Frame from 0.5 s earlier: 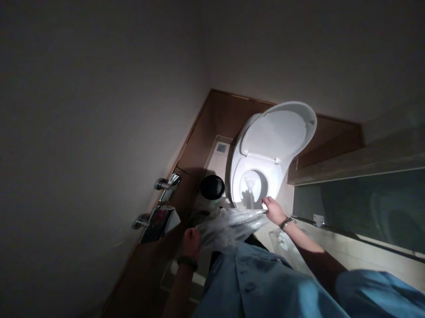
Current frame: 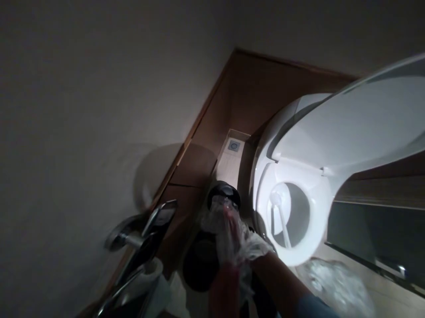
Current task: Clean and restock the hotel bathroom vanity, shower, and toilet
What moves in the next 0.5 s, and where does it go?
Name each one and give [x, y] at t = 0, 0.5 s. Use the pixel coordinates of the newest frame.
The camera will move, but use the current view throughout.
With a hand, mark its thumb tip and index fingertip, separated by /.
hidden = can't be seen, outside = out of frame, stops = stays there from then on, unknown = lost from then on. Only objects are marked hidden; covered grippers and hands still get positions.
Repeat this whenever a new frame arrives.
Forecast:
empty clear bin liner: [231, 234] [214, 206]
left hand: [238, 274]/[243, 268] [212, 218]/[209, 212]

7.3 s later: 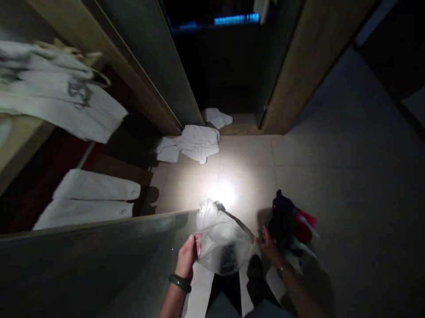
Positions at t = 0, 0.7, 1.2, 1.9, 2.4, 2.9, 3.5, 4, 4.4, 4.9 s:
clear plastic bag of trash: [222, 240] [148, 196] [92, 162] outside outside outside outside outside outside outside

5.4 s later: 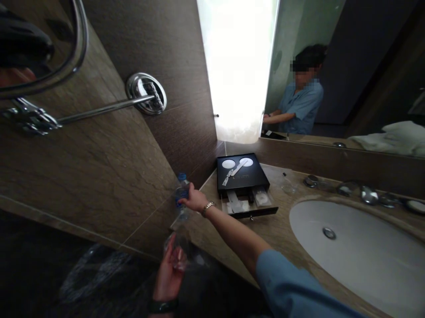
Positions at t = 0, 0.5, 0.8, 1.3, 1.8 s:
clear plastic bag of trash: [193, 269] [193, 277] [198, 279] [207, 280] [206, 298]
water bottle with blue label: [181, 195] [183, 204] [183, 204] [183, 204] hidden
white comb with wrapper: [233, 172] [236, 170] [229, 171] [232, 171] [230, 182]
left hand: [176, 246]/[176, 233] [178, 256]/[178, 244] [181, 252]/[184, 243] [186, 250]/[186, 244] [186, 274]/[187, 264]
right hand: [176, 204]/[187, 186] [223, 183]/[223, 178] [229, 182]/[226, 183] [235, 175]/[235, 172] [238, 184]/[237, 181]

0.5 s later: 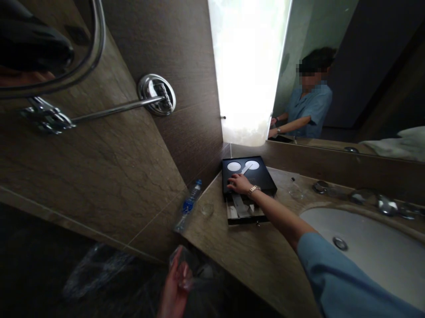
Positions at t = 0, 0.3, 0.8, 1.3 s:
clear plastic bag of trash: [197, 283] [203, 285] [212, 287] [211, 306]
white comb with wrapper: [242, 172] [235, 174] [238, 173] [235, 184]
left hand: [182, 260]/[183, 247] [185, 256]/[188, 246] [191, 254]/[191, 248] [191, 280]/[191, 268]
right hand: [229, 185]/[228, 180] [234, 185]/[231, 185] [241, 178]/[241, 175] [244, 187]/[242, 184]

